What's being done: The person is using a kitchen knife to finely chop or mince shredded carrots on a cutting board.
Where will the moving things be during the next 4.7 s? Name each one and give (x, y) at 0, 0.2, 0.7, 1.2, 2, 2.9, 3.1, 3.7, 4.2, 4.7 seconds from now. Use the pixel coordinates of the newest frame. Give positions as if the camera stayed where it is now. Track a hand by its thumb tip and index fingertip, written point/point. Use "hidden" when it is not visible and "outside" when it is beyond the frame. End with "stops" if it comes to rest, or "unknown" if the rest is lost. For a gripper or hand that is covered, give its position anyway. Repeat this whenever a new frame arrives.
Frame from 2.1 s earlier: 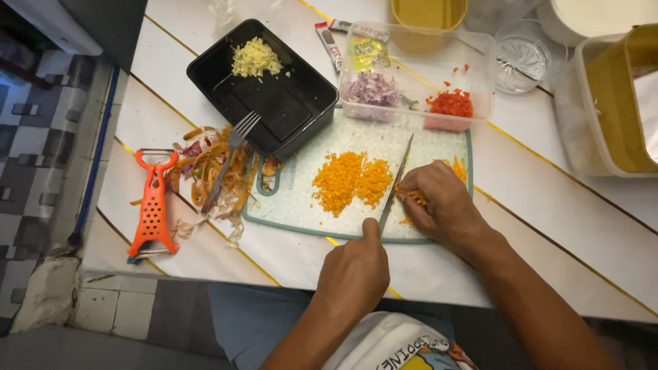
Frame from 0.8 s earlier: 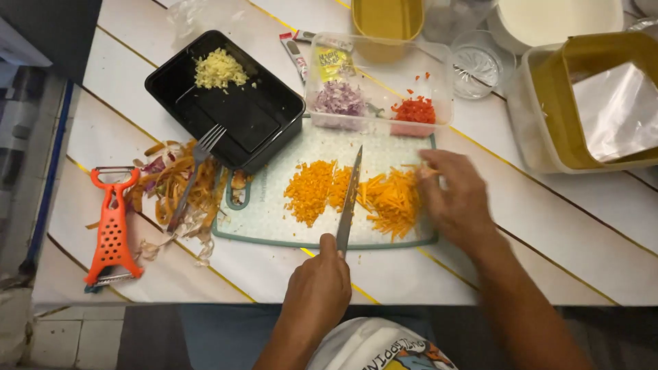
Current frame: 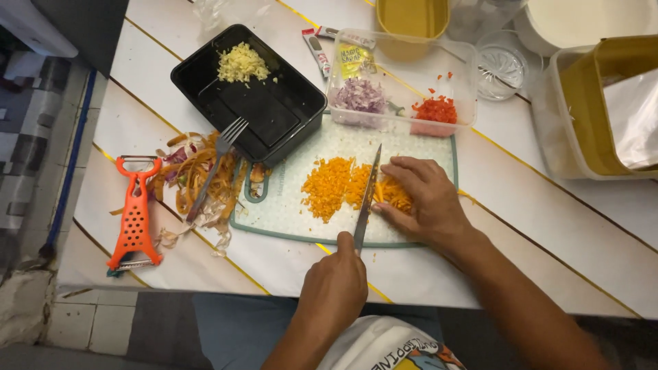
kitchen knife: (367, 201) (366, 203) (366, 194) (375, 192) stops
right hand: (375, 207)/(384, 168) (380, 193)/(380, 179) (384, 195)/(385, 192) (385, 190)/(384, 194) (390, 190)/(388, 193) (387, 201)/(385, 189) (385, 213)/(385, 191) (382, 202)/(384, 194) (384, 198)/(388, 197) (385, 196)/(394, 200)

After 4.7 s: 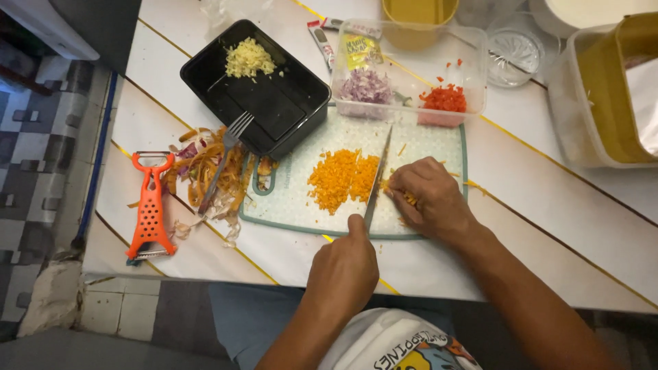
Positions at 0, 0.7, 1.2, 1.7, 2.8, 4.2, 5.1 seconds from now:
kitchen knife: (376, 183) (379, 184) (384, 191) (384, 198) (347, 190) (362, 195) (372, 194)
bunch of shredded carrot strips: (407, 195) (410, 194) (410, 195) (410, 197) (412, 200) (388, 185) (390, 185)
left hand: (353, 253)/(359, 243) (355, 250)/(361, 240) (358, 259)/(365, 246) (364, 263)/(364, 255) (340, 244)/(332, 251) (353, 251)/(348, 253) (350, 265)/(355, 257)
right hand: (388, 187)/(397, 192) (388, 190)/(393, 190) (393, 190)/(396, 193) (392, 194)/(395, 194) (401, 244)/(397, 173) (381, 196)/(385, 172) (390, 189)/(387, 176)

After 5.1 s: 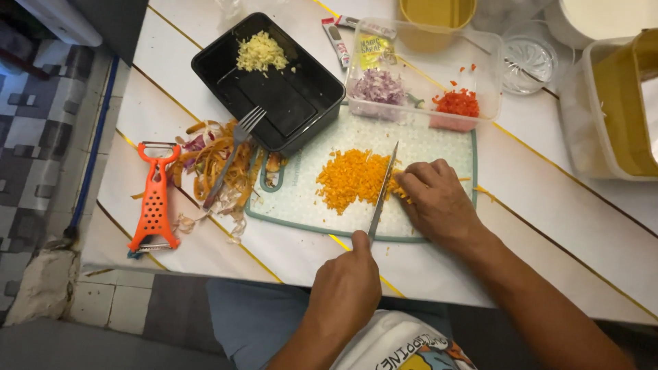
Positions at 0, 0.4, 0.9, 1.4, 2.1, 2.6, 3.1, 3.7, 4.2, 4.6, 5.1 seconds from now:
kitchen knife: (382, 195) (379, 188) (388, 187) (385, 194) (383, 193) (381, 193) (389, 187) (391, 190) (386, 185) (394, 192) (396, 183)
left hand: (359, 267)/(363, 258) (360, 256)/(363, 248) (365, 250)/(370, 241) (361, 262)/(365, 252) (371, 254)/(367, 253) (367, 258)/(362, 258) (363, 260)/(368, 245) (366, 262)/(371, 249) (362, 254)/(366, 246) (368, 265)/(375, 251) (375, 245)/(377, 237)
right hand: (401, 191)/(399, 178) (405, 194)/(402, 176) (406, 198)/(401, 182) (406, 197)/(400, 179) (403, 199)/(396, 176) (404, 193)/(404, 184) (402, 191)/(404, 190) (404, 189)/(404, 187) (407, 190)/(404, 183) (409, 188)/(408, 184) (400, 204)/(404, 187)

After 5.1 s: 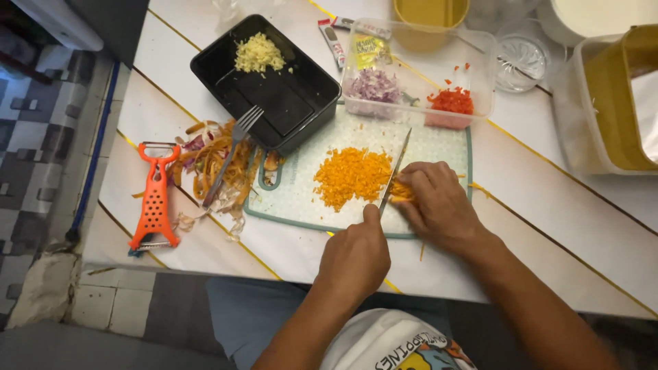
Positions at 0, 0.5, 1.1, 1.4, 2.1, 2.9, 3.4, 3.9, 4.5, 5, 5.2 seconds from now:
left hand: (371, 239)/(373, 231) (360, 251)/(366, 241) (367, 250)/(365, 248) (364, 244)/(366, 243) (362, 257)/(367, 244) (360, 256)/(366, 244) (359, 244)/(367, 236) (365, 243)/(370, 234) (367, 256)/(372, 242) (354, 254)/(360, 242) (357, 250)/(365, 240)
right hand: (395, 199)/(400, 183) (413, 195)/(404, 185) (409, 197)/(409, 173) (412, 190)/(407, 174) (410, 187)/(402, 186) (401, 192)/(404, 191) stops

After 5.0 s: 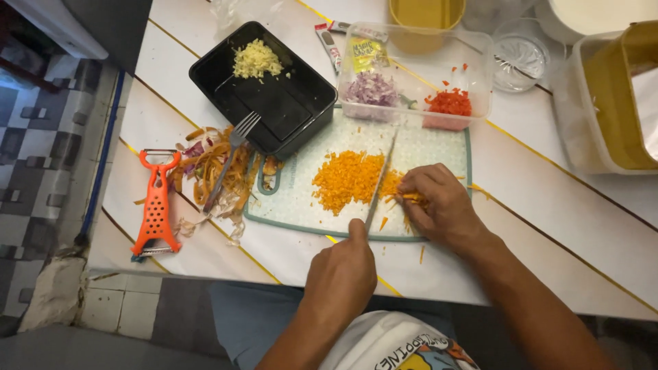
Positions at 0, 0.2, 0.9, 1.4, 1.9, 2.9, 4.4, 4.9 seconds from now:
kitchen knife: (378, 185) (384, 186) (388, 186) (387, 187) (397, 183) (378, 184) (351, 183) (356, 189)
left hand: (353, 258)/(359, 246) (356, 253)/(364, 243) (363, 255)/(365, 244) (361, 251)/(365, 243) (366, 254)/(373, 242) (354, 248)/(355, 242) (341, 235)/(335, 239) (347, 239)/(341, 243)
right hand: (400, 198)/(402, 190) (400, 195)/(402, 192) (402, 195)/(405, 192) (402, 198)/(404, 190) (411, 198)/(405, 192) (403, 196)/(408, 189) (404, 241)/(402, 176) (424, 189)/(427, 165)

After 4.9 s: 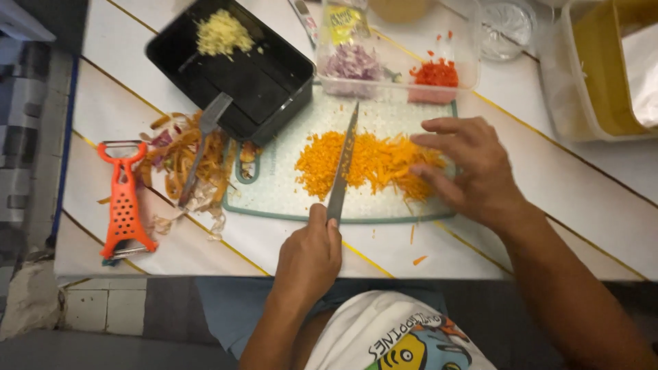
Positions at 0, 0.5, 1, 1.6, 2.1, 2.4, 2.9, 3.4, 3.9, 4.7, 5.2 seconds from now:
kitchen knife: (342, 171) (341, 166) (342, 168) (341, 169) (341, 170) (341, 170) (342, 170) (341, 169) (340, 169) (350, 194) (367, 202)
left hand: (336, 224)/(329, 229) (328, 223)/(327, 225) (328, 224)/(327, 224) (328, 224)/(327, 226) (332, 226)/(325, 229) (332, 226)/(325, 228) (334, 226)/(326, 231) (333, 225)/(325, 230) (331, 224)/(325, 229) (344, 258)/(333, 259) (350, 264)/(343, 265)
right hand: (413, 167)/(416, 142) (434, 237)/(425, 233) (415, 255)/(413, 257) (432, 183)/(421, 178) (406, 242)/(407, 236) (414, 226)/(409, 226) (380, 186)/(387, 179) (397, 188)/(400, 178) (385, 179)/(383, 182) (380, 202)/(382, 197) (377, 205)/(379, 200)

